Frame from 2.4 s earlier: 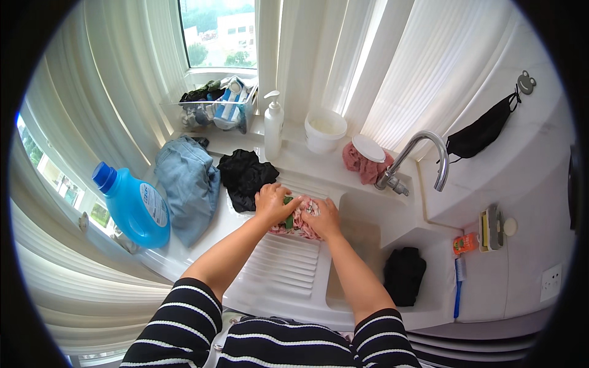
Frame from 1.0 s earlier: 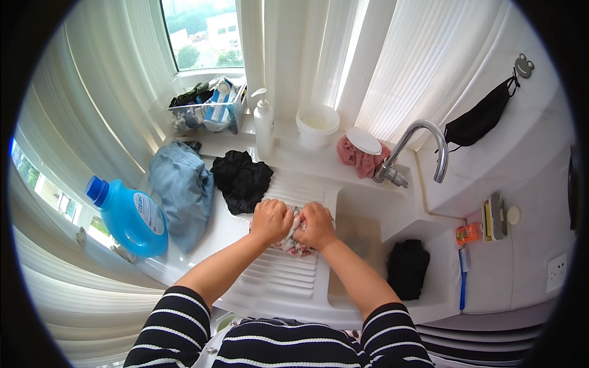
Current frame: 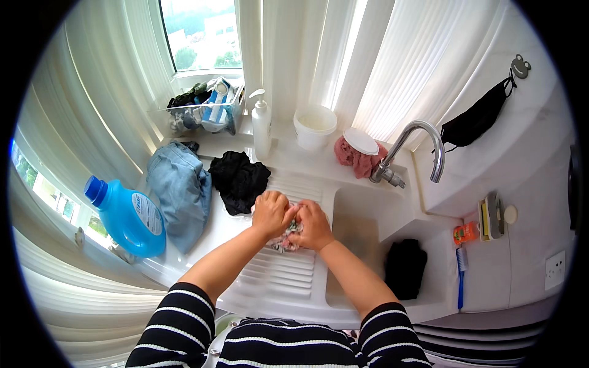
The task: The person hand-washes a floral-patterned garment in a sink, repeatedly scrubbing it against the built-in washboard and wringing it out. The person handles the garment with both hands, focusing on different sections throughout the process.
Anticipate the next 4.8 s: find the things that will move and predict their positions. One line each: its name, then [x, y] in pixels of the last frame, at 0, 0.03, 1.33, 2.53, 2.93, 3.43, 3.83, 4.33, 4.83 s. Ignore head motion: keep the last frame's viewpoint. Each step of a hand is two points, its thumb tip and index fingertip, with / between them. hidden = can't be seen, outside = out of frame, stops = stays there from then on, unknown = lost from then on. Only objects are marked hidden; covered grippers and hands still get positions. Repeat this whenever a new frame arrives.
pink floral garment: [288, 231] [289, 227] [288, 220] [294, 241] [296, 227] [298, 264] [299, 277] [298, 275] [298, 266]
left hand: [297, 212]/[286, 204] [298, 201]/[286, 191] [271, 204]/[275, 205] [281, 217]/[270, 214] [262, 193]/[263, 200] [296, 235]/[289, 233] [298, 260]/[292, 254] [300, 246]/[294, 243] [301, 239]/[292, 239]
right hand: [290, 237]/[298, 216] [291, 225]/[299, 203] [300, 238]/[305, 222] [307, 216]/[312, 208] [330, 172]/[326, 176] [297, 246]/[303, 242] [301, 264]/[301, 251] [301, 250]/[304, 240] [299, 244]/[304, 235]

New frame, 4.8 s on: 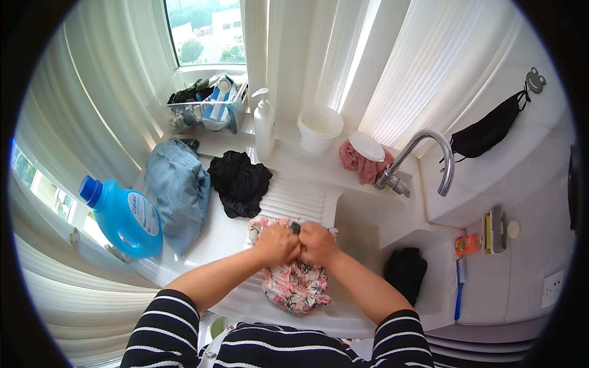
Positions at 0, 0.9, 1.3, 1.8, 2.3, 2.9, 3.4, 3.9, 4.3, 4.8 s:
pink floral garment: [294, 272] [291, 276] [292, 264] [293, 263] [291, 269] [295, 262] [296, 250] [296, 247] [296, 261] [303, 229]
left hand: [299, 245]/[289, 244] [295, 248]/[290, 243] [297, 225]/[295, 215] [293, 233]/[289, 229] [298, 248]/[290, 240] [302, 232]/[293, 228] [299, 217]/[291, 211] [300, 210]/[289, 212] [296, 239]/[289, 233] [299, 206]/[298, 198]
right hand: [296, 250]/[302, 241] [301, 258]/[300, 244] [302, 228]/[304, 219] [297, 236]/[302, 221] [296, 256]/[297, 241] [298, 240]/[303, 228] [297, 221]/[302, 205] [296, 220]/[302, 210] [296, 243]/[297, 231] [308, 211]/[318, 201]

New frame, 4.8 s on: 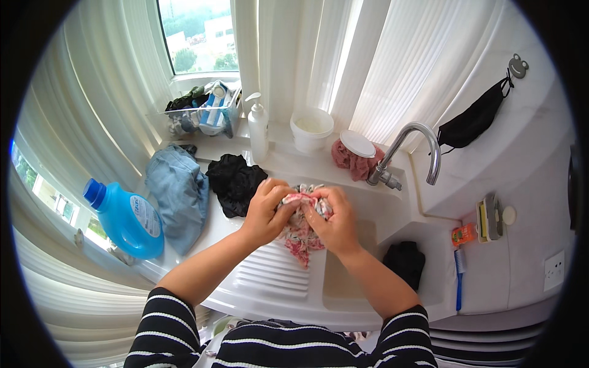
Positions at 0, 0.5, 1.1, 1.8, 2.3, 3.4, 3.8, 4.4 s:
pink floral garment: [301, 223] [286, 250] [286, 248] [288, 252] [290, 267] [284, 268] [293, 274] [293, 255]
left hand: [296, 202]/[295, 194] [270, 219]/[259, 216] [276, 206]/[268, 203] [293, 207]/[287, 205] [299, 223]/[290, 221] [288, 217]/[282, 218] [287, 232]/[280, 232] [287, 195]/[281, 195]
right hand: [305, 206]/[314, 196] [307, 234]/[318, 210] [318, 203]/[319, 200] [293, 205]/[298, 203] [294, 229]/[297, 217] [293, 220]/[294, 217] [293, 236]/[289, 230] [293, 195]/[297, 192]

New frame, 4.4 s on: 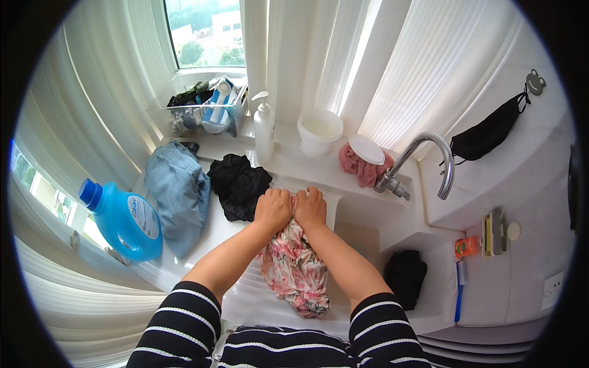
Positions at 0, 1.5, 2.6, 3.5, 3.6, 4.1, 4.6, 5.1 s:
pink floral garment: [294, 260] [299, 232] [296, 231] [290, 232] [289, 229] stops
left hand: [290, 199]/[285, 199] [298, 193]/[291, 189] [292, 212]/[286, 203] [297, 206]/[284, 205] [297, 205]/[282, 204] [291, 210]/[282, 198] [299, 209]/[287, 193] [294, 198]/[286, 203]
right hand: [297, 199]/[300, 196] [291, 210]/[301, 200] [296, 222]/[311, 208] [291, 228]/[299, 209] [290, 227]/[298, 209] [301, 221]/[314, 205] [288, 237]/[301, 217] [296, 224]/[308, 222]

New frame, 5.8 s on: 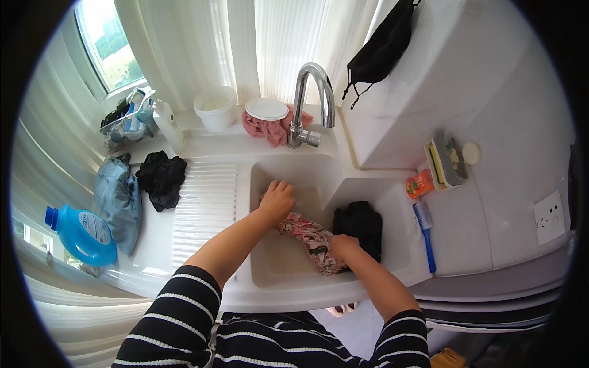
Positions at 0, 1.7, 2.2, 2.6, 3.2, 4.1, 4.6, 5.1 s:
pink floral garment: [311, 239] [298, 216] [294, 219] [317, 228] [304, 225] [295, 229] [296, 231] [309, 231]
left hand: [284, 205]/[289, 199] [295, 227]/[288, 196] [280, 208]/[288, 214] [293, 214]/[304, 210] [299, 209]/[310, 214] [283, 201]/[272, 198] [278, 205]/[285, 211] [291, 208]/[308, 207]
right hand: [327, 255]/[333, 246] [298, 231]/[301, 205] [300, 237]/[298, 231] [344, 222]/[330, 197] [294, 231]/[302, 215] [301, 224]/[306, 206] [298, 228]/[294, 221] [327, 216]/[323, 209]

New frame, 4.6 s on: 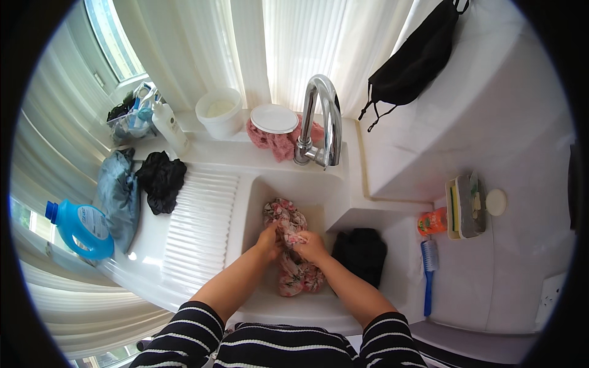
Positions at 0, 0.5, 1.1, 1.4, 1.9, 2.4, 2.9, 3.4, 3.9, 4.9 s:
pink floral garment: [293, 248] [304, 255] [295, 262] [292, 265] [295, 246] [291, 249] [290, 261] [296, 259] [293, 244] [292, 252]
left hand: [277, 219]/[285, 225] [288, 227]/[307, 228] [304, 241]/[309, 243] [298, 244]/[302, 247] [274, 217]/[267, 219] [274, 216]/[287, 223] [278, 226]/[289, 232] [284, 226]/[292, 230] [267, 202]/[269, 203] [280, 215]/[292, 220]
right hand: [295, 246]/[292, 238] [324, 243]/[322, 233] [301, 253]/[307, 247] [298, 248]/[299, 250] [299, 232]/[305, 214] [292, 239]/[285, 230] [277, 251]/[283, 245] [286, 238]/[293, 233] [298, 214]/[308, 201] [281, 242]/[288, 228]

